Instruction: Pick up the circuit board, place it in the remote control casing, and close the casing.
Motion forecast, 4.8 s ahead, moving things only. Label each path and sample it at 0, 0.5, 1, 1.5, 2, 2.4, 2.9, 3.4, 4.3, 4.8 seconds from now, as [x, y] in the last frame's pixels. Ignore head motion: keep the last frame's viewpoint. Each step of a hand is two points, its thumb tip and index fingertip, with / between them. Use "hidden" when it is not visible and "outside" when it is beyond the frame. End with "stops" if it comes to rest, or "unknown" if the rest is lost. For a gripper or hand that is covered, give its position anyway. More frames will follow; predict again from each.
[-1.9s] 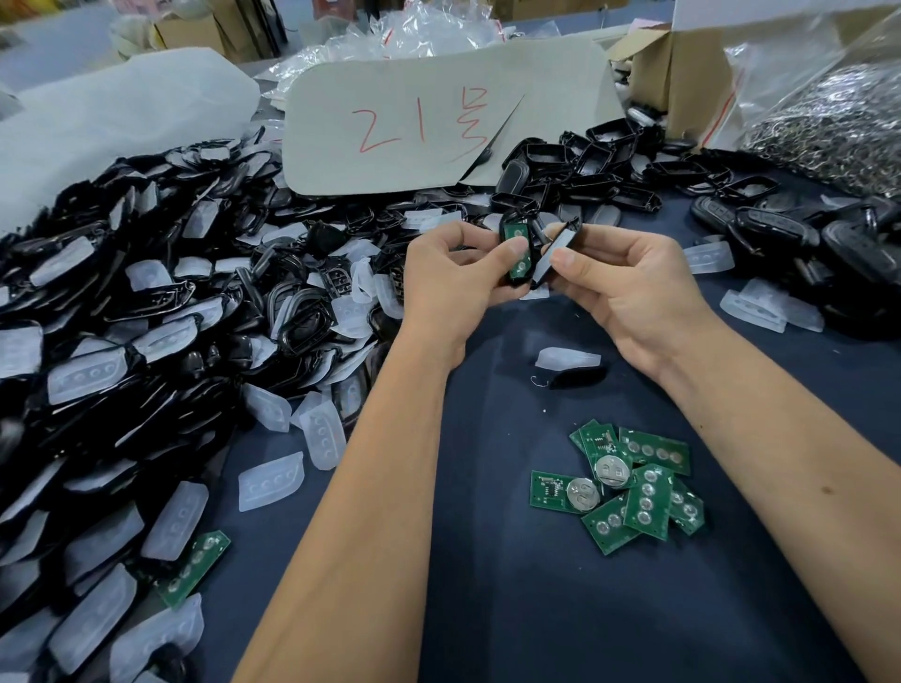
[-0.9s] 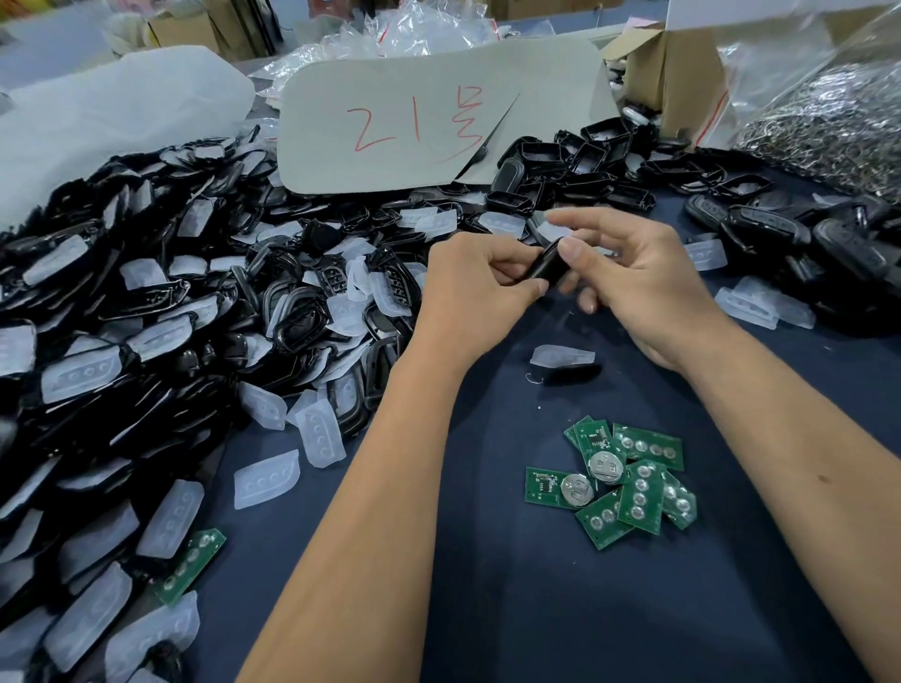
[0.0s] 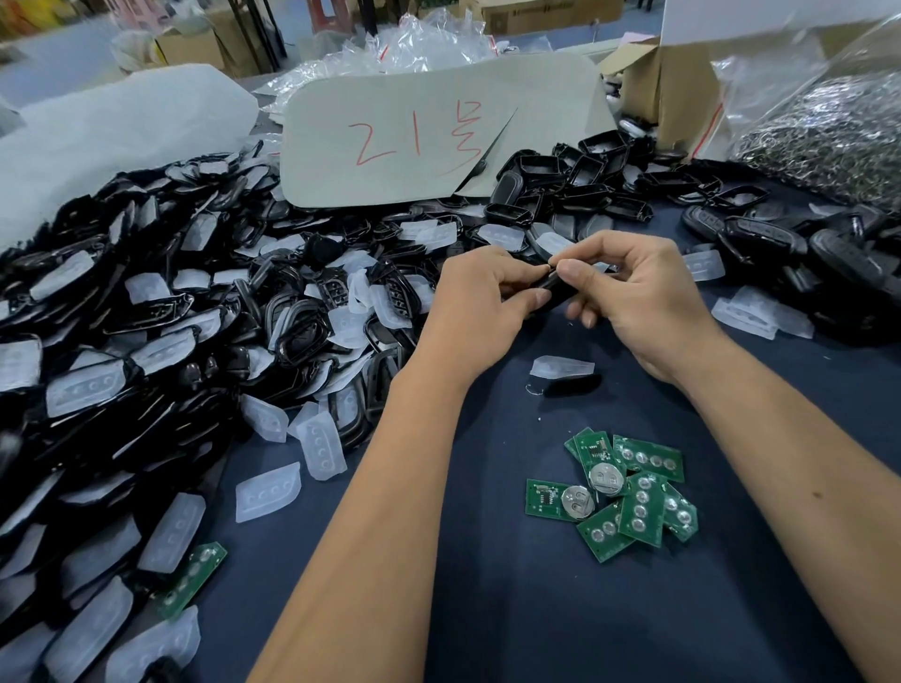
black remote casing half with green circuit board: [552, 286] [561, 276] [545, 268] [539, 276] [532, 286] [529, 284] [531, 293] [506, 322] hidden hidden
black remote cover with translucent button pad: [555, 279] [561, 270] [545, 263] [539, 270] [531, 281] [529, 279] [554, 258] [551, 245] hidden hidden
left hand: [537, 296]/[548, 271] [529, 279]/[539, 267] [525, 278]/[529, 257] [528, 306]/[518, 265] [525, 312]/[518, 274] [515, 310]/[514, 272] [513, 315]/[521, 280] [489, 322]/[493, 308] [187, 230]/[197, 237] [138, 238]/[148, 242]
right hand: [559, 268]/[555, 269] [571, 254]/[560, 252] [542, 278]/[542, 242] [539, 286]/[533, 252] [534, 295]/[535, 263] [533, 297]/[532, 267] [573, 250]/[567, 286] [553, 251]/[562, 252] [236, 228]/[227, 229] [207, 217]/[211, 221]

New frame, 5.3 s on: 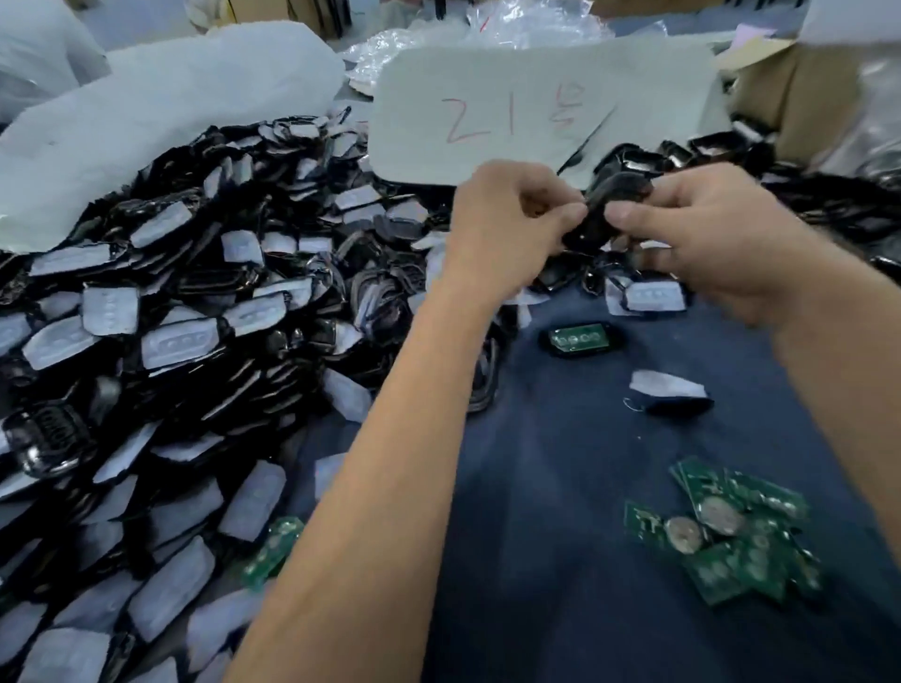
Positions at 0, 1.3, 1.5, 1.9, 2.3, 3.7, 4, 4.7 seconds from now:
black remote casing half with green circuit board: [581, 338] [581, 338] [581, 338] [586, 347] [610, 255] [665, 259] [653, 269] [670, 270]
black remote cover with translucent button pad: [608, 208] [679, 234] [686, 234] [701, 238] [682, 257] [691, 242] [669, 259] [681, 261]
left hand: [565, 219]/[568, 217] [624, 271]/[634, 261] [634, 279]/[626, 266] [587, 342]/[587, 329] [606, 275]/[599, 262] [650, 274]/[664, 260] [641, 282]/[655, 278] [628, 290]/[624, 282]
right hand: [605, 215]/[604, 239] [640, 243]/[658, 234] [653, 241]/[657, 229] [706, 234]/[684, 211] [692, 254]/[663, 239] [664, 252]/[674, 242] [662, 240]/[673, 250] [662, 276]/[667, 249]

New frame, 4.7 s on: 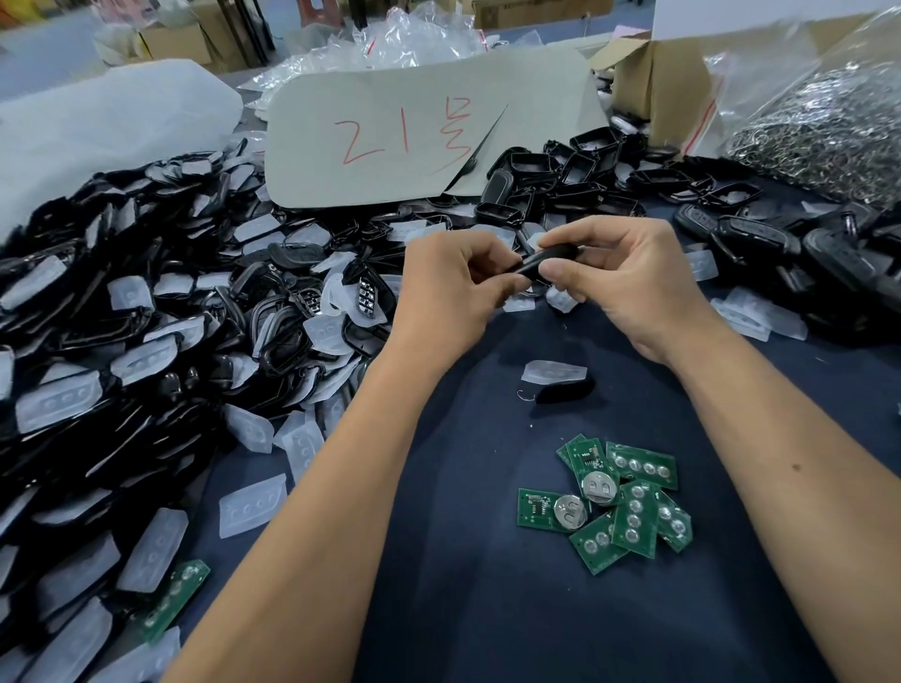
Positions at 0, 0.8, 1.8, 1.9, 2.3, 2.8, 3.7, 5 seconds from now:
black remote casing half with green circuit board: [541, 265] [520, 243] [617, 254] [626, 255] [665, 260] stops
black remote cover with translucent button pad: [543, 256] [517, 237] [614, 250] [624, 251] [665, 257] stops
black remote casing half: hidden hidden hidden hidden hidden hidden [444, 243] [500, 265]
green circuit board: [593, 470] [593, 470] [593, 470] [593, 470] [593, 470] [593, 470] [508, 348] [501, 257]
left hand: [516, 287]/[509, 281] [535, 280]/[514, 258] [524, 232]/[529, 243] [516, 229]/[520, 244] [425, 190]/[429, 207] [423, 231]/[424, 241] [442, 252]/[430, 231] [472, 278]/[492, 255]
right hand: [541, 270]/[541, 245] [542, 241]/[539, 257] [686, 214]/[666, 229] [682, 216]/[661, 225] [508, 217]/[509, 231] [543, 458]/[575, 406] [509, 315]/[468, 318] [515, 245]/[520, 241]

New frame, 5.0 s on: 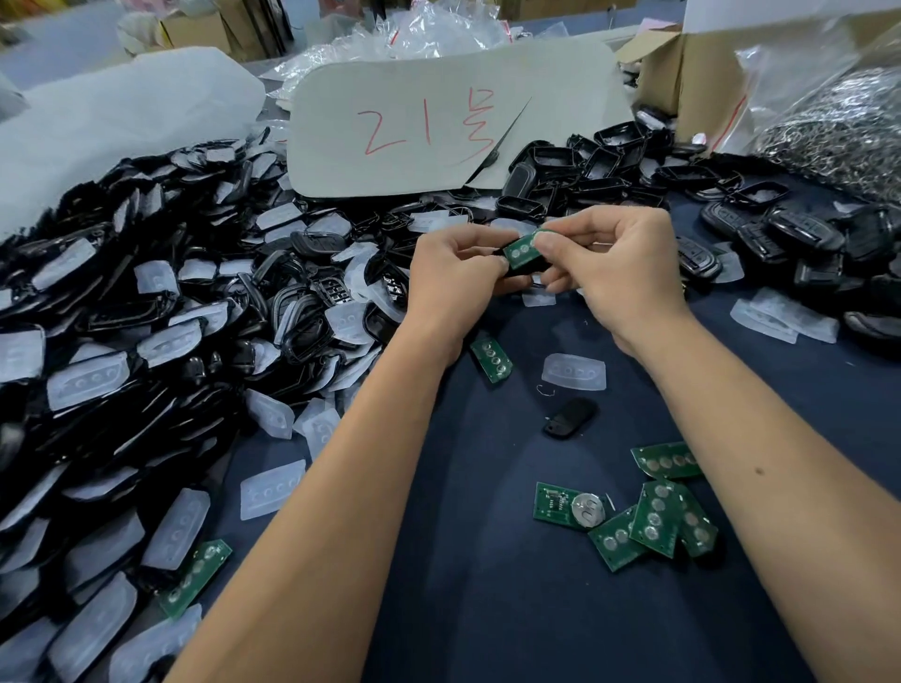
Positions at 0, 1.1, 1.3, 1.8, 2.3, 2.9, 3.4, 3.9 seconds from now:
black remote casing half: [522, 259] [515, 256] [513, 253] [354, 168] [190, 230] [531, 264] [552, 310] [552, 310]
green circuit board: [524, 251] [524, 263] [520, 257] [357, 171] [195, 230] [532, 263] [551, 309] [551, 309]
black remote cover with translucent button pad: hidden hidden hidden hidden hidden [548, 188] [544, 265] [565, 225]
left hand: [493, 272]/[514, 248] [511, 263]/[511, 249] [509, 258]/[509, 245] [360, 178]/[356, 172] [191, 239]/[199, 235] [522, 261]/[520, 243] [530, 248]/[535, 263] [535, 246]/[545, 259]
right hand: [539, 239]/[544, 235] [525, 252]/[557, 251] [523, 251]/[543, 238] [382, 168]/[394, 178] [298, 210]/[278, 212] [552, 184]/[559, 171] [548, 266]/[542, 250] [577, 226]/[589, 204]

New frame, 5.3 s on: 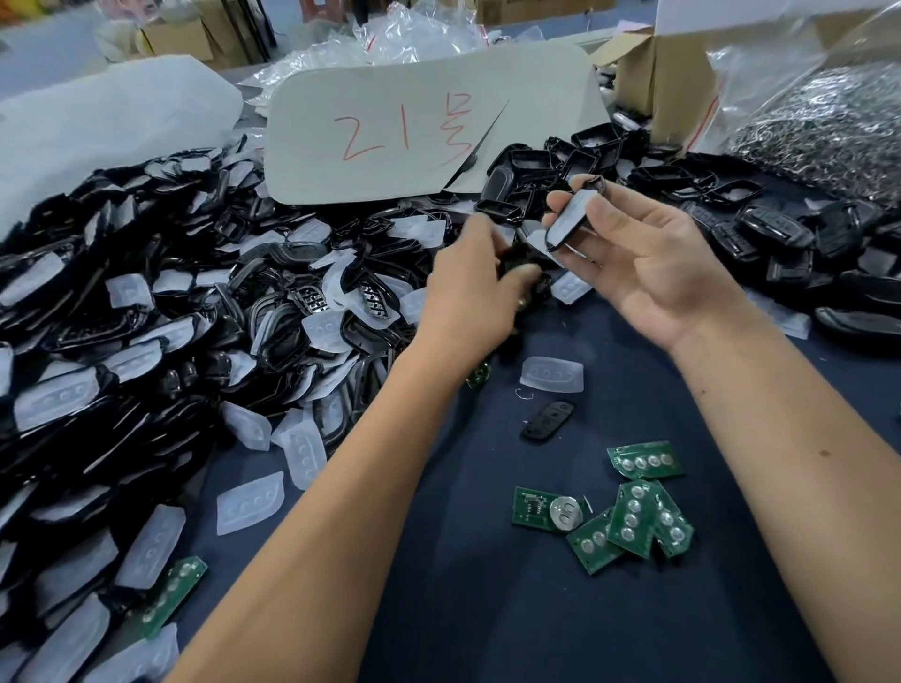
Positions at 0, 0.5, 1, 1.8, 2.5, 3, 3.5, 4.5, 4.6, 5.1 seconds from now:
black remote casing half: [524, 286] [494, 263] [515, 245] [531, 250] [542, 259] [539, 265] [535, 252] [531, 235] [530, 236] [522, 236]
green circuit board: hidden [494, 263] [517, 243] hidden hidden hidden hidden hidden hidden hidden
black remote cover with translucent button pad: [572, 217] [541, 253] [538, 254] [540, 240] [543, 253] [539, 258] [539, 246] [531, 230] [530, 231] [522, 232]
left hand: [528, 268]/[499, 259] [497, 278]/[480, 258] [516, 259]/[512, 260] [525, 279]/[533, 256] [521, 284]/[517, 261] [513, 293]/[506, 274] [527, 287]/[513, 243] [517, 248]/[514, 201] [510, 241]/[512, 203] [510, 242]/[499, 222]
right hand: [586, 205]/[570, 188] [558, 240]/[536, 229] [542, 245]/[539, 231] [534, 250]/[553, 228] [543, 268]/[542, 243] [541, 272]/[542, 249] [533, 254]/[535, 228] [553, 221]/[553, 257] [552, 221]/[553, 258] [545, 215]/[515, 244]

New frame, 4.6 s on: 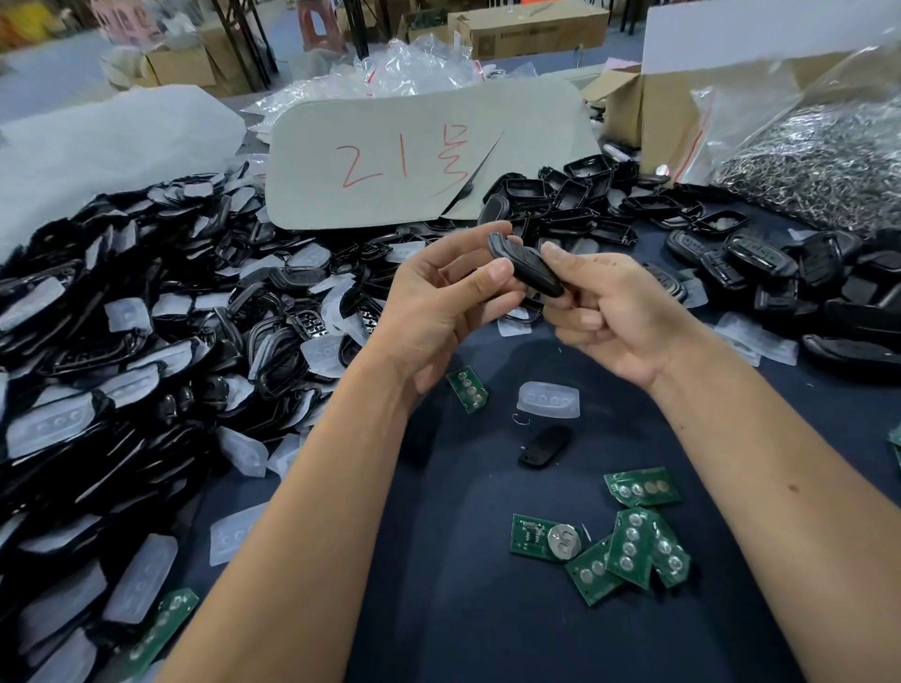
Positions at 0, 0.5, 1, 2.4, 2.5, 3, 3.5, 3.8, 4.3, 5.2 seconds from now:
black remote casing half: [525, 266] [518, 266] [506, 251] [664, 232] [731, 232] [709, 258] hidden hidden hidden hidden
green circuit board: [467, 389] [467, 389] [467, 389] [467, 389] [467, 389] [467, 389] [467, 389] [467, 389] [467, 389] [558, 258]
black remote cover with translucent button pad: [525, 260] [518, 262] [504, 245] [668, 229] [735, 227] [709, 255] hidden hidden hidden hidden
black remote casing half: hidden hidden hidden hidden hidden hidden hidden hidden [514, 270] [478, 278]
left hand: [506, 270]/[507, 233] [506, 272]/[495, 252] [509, 262]/[494, 245] [629, 256]/[643, 241] [675, 245]/[696, 236] [670, 247]/[685, 275] [523, 241]/[539, 264] [520, 245]/[540, 264] [516, 233]/[528, 258] [479, 256]/[490, 254]
right hand: [546, 251]/[547, 286] [540, 245]/[511, 272] [531, 268]/[513, 246] [677, 249]/[653, 267] [724, 257]/[708, 261] [734, 263]/[752, 245] [556, 248]/[584, 237] [561, 274]/[586, 244] [516, 292]/[516, 268] [563, 267]/[566, 245]

